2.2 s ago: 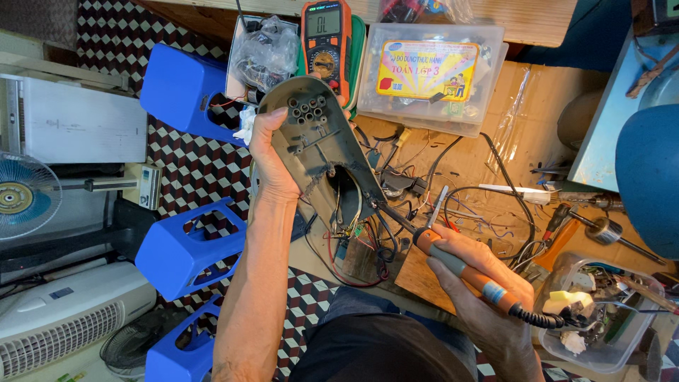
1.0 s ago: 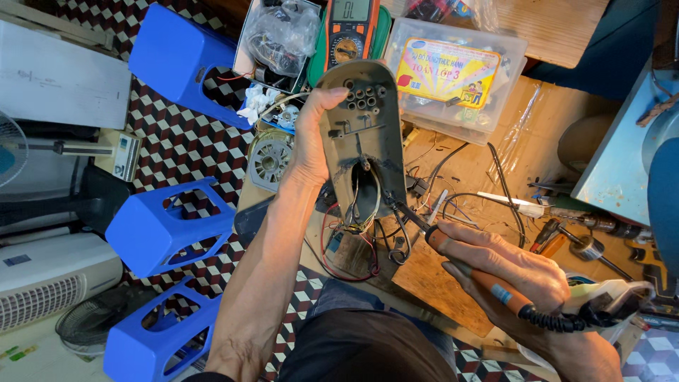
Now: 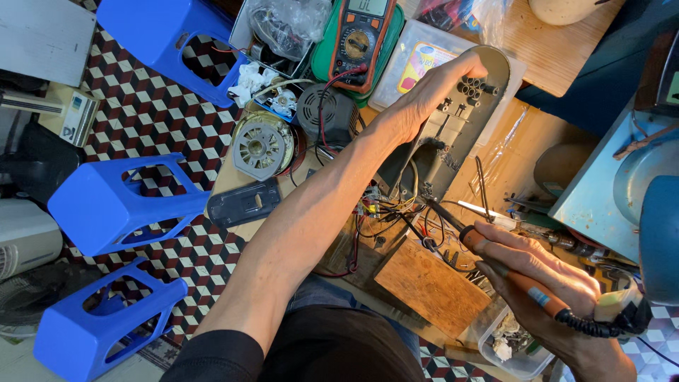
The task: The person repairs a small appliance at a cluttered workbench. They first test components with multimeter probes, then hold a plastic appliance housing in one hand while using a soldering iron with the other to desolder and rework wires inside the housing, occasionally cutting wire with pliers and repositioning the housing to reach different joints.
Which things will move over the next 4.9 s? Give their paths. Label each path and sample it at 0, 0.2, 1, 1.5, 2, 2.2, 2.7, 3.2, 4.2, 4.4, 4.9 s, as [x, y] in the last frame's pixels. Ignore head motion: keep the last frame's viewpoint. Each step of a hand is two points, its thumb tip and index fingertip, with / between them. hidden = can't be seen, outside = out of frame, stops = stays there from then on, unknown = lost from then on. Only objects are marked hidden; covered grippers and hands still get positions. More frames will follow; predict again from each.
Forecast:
grey plastic appliance housing: [451, 129] [457, 120] [459, 100] [455, 97] [451, 103] stops
orange and grey soldering iron: [499, 260] [537, 257] [551, 294] [555, 320] [539, 323] [557, 370] outside outside outside [588, 375] [546, 368]
left hand: [480, 68]/[480, 84] [481, 59]/[484, 74] [479, 64]/[474, 66] [436, 68]/[436, 60] [376, 132]/[377, 121] [386, 161]/[391, 150] [376, 224]/[382, 212] [432, 257]/[437, 248] [322, 230]/[318, 215] [357, 232]/[354, 218] [395, 299]/[391, 281]
right hand: [484, 267]/[482, 242] [527, 266]/[538, 245] [557, 301]/[561, 289] [567, 332]/[568, 315] [551, 342]/[550, 321] outside/[571, 370] outside outside outside outside/[594, 367] [561, 380]/[554, 361]

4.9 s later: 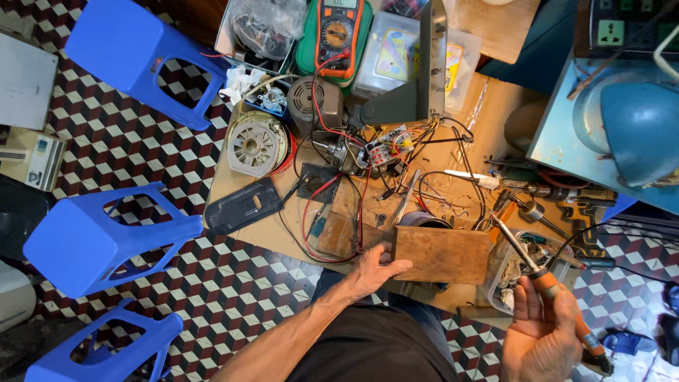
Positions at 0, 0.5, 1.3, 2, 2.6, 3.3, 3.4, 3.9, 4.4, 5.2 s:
orange and grey soldering iron: [552, 292] [561, 312] [544, 318] [528, 301] [512, 296] [545, 293] [550, 304] [537, 298] [439, 239] [445, 252]
brown wooden block: [440, 255] [432, 288] [434, 248] stops
small black electronic component: hidden [380, 218] [380, 218] [367, 236] [370, 228] [393, 228] [398, 233] [420, 241] [391, 257] [406, 260]
left hand: [406, 264]/[397, 253] [399, 290]/[395, 273] [380, 229]/[376, 223] [374, 233]/[373, 232] [364, 229]/[369, 224] [383, 229]/[383, 224] [387, 233]/[386, 230] [407, 238]/[403, 235] [380, 254]/[378, 253] [393, 255]/[392, 253]
right hand: [567, 297]/[557, 285] [583, 321]/[565, 308] [568, 328]/[553, 315] [550, 311]/[537, 301] [532, 305]/[520, 293] [556, 300]/[546, 291] [561, 313]/[552, 301] [544, 306]/[537, 298] [452, 248]/[438, 240] [455, 305]/[429, 313]

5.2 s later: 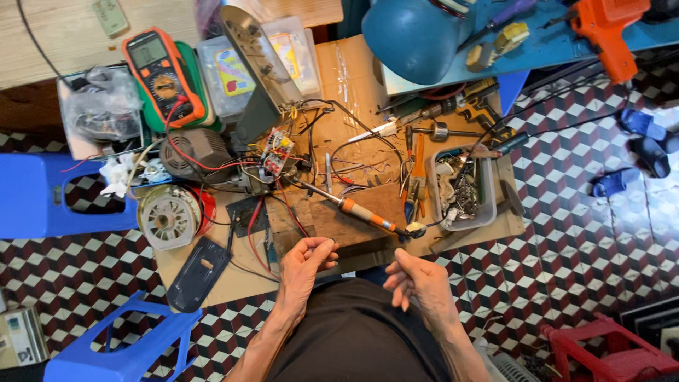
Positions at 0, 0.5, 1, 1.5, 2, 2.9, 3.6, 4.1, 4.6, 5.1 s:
small black electronic component: [334, 243] [357, 217] [379, 193] [379, 169] [256, 237] [268, 189] [327, 195] [342, 243] [369, 214] [386, 152]
left hand: [328, 243]/[330, 241] [349, 225]/[352, 215] [373, 195]/[374, 185] [375, 177]/[377, 174] [254, 249]/[255, 242] [266, 201]/[267, 195] [315, 207]/[319, 198] [336, 252]/[330, 239] [363, 225]/[361, 218] [383, 161]/[380, 153]
right hand: [405, 254]/[392, 273] [417, 265]/[412, 267] [468, 229]/[460, 228] [468, 154]/[456, 167] [412, 175]/[404, 180] [455, 177]/[444, 181] [441, 115]/[438, 104] [427, 98]/[420, 86] [433, 122]/[435, 106] [459, 139]/[461, 125]

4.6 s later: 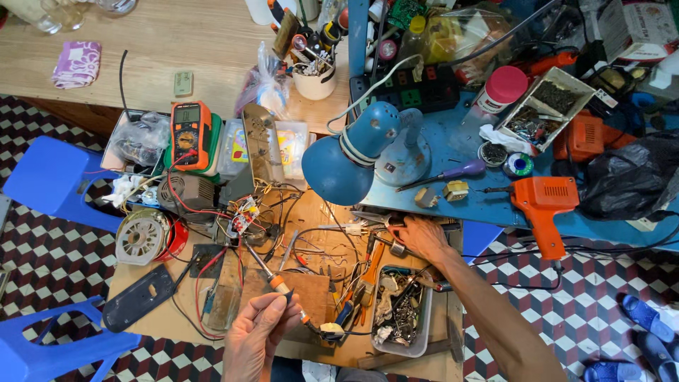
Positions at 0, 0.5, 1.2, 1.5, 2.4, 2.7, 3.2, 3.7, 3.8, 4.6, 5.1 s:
red-handled scissors: hidden [398, 243] [388, 291] [371, 288] [367, 283] [363, 278] [360, 277] [362, 277] [363, 279] [361, 286] [362, 304]
small black electronic component: [289, 296] [319, 246] [356, 217] [356, 221] [357, 229] [355, 229] [354, 233] [356, 235] [359, 236] [358, 244] [365, 244]
left hand: [276, 303]/[281, 297] [310, 252]/[315, 245] [346, 222]/[353, 215] [349, 227]/[356, 220] [348, 230]/[354, 232] [349, 230]/[354, 234] [350, 235]/[354, 243] [352, 237]/[356, 245] [355, 237]/[358, 244] [357, 245]/[359, 247] [354, 245]/[370, 247]
right hand: [398, 236]/[405, 223] [415, 260]/[422, 248] [372, 297]/[380, 302] [355, 289]/[362, 304] [352, 283]/[358, 303] [348, 279]/[352, 294] [342, 278]/[347, 288] [346, 281]/[351, 295] [346, 283]/[350, 298] [346, 293]/[347, 305] [352, 307]/[344, 318]

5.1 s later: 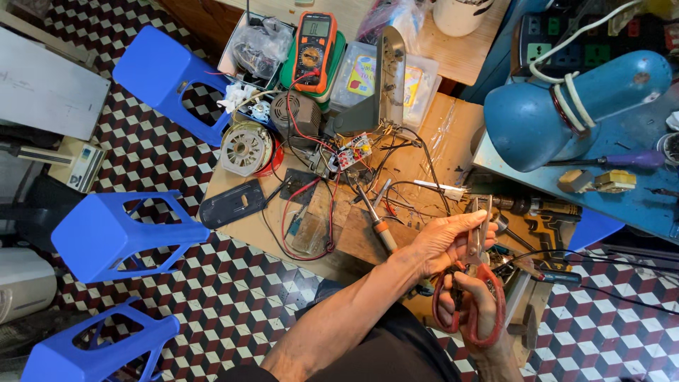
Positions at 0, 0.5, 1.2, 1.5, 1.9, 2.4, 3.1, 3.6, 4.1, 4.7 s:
red-handled scissors: [473, 274] [473, 276] [473, 280] [468, 278] [470, 262] [499, 303] [506, 284] [491, 306] [500, 294] [492, 294]
small black electronic component: [486, 214] [489, 220] [486, 225] [477, 228] [477, 218] hidden hidden hidden hidden [330, 206]
left hand: [476, 213]/[488, 218] [479, 221]/[496, 224] [477, 225]/[494, 230] [468, 227]/[483, 232] [470, 217]/[483, 221] [485, 149]/[486, 155] [502, 141]/[497, 122] [497, 143]/[495, 123] [453, 136]/[456, 111] [322, 208]/[325, 200]
right hand: [463, 274]/[448, 281] [470, 282]/[448, 288] [463, 281]/[452, 297] [467, 278]/[448, 290] [458, 259]/[451, 273] [484, 297]/[476, 315] [501, 280]/[512, 302] [476, 305]/[494, 320] [481, 304]/[496, 299] [418, 246]/[385, 249]

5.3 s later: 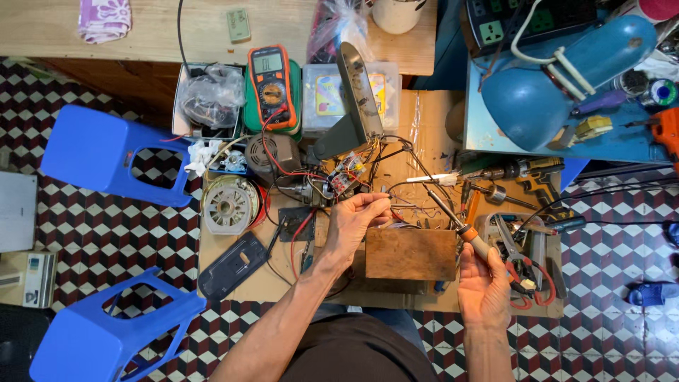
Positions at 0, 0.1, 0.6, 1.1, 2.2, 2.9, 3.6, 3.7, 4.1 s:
orange and grey soldering iron: [477, 244] [482, 236] [489, 218] [486, 216] [485, 220] stops
small black electronic component: [390, 198] [399, 186] [413, 175] stops
left hand: [383, 202]/[386, 199] [392, 189]/[393, 188] [406, 176]/[406, 179] stops
right hand: [495, 251]/[488, 246] [497, 244]/[490, 240] [497, 228]/[491, 225] [495, 227]/[487, 226] [496, 228]/[486, 226] [499, 230]/[491, 228] stops

